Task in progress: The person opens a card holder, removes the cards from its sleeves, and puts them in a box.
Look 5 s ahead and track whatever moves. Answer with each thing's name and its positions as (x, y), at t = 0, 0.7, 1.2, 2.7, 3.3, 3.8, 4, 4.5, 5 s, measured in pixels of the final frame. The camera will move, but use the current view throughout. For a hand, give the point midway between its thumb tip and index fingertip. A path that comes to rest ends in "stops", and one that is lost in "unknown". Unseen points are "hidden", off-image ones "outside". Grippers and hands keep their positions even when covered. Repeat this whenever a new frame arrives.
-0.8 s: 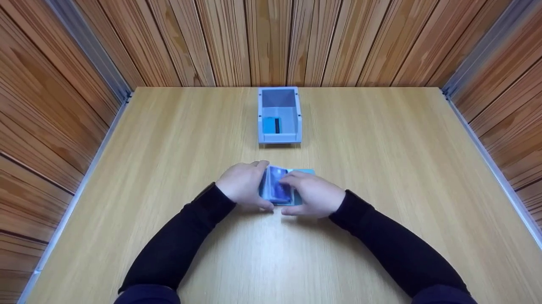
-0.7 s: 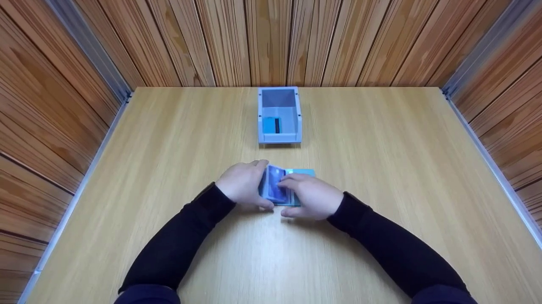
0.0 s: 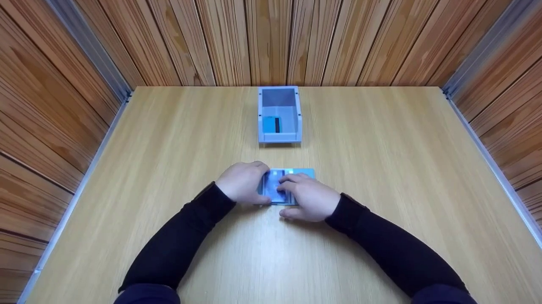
dark blue card: (276, 185) (276, 185) (276, 185) (298, 175) (302, 128) (279, 104) (271, 112) (271, 119) (271, 122)
right hand: (283, 201) (290, 179) (288, 179) (308, 166) (313, 121) (287, 96) (280, 103) (283, 110) (281, 113)

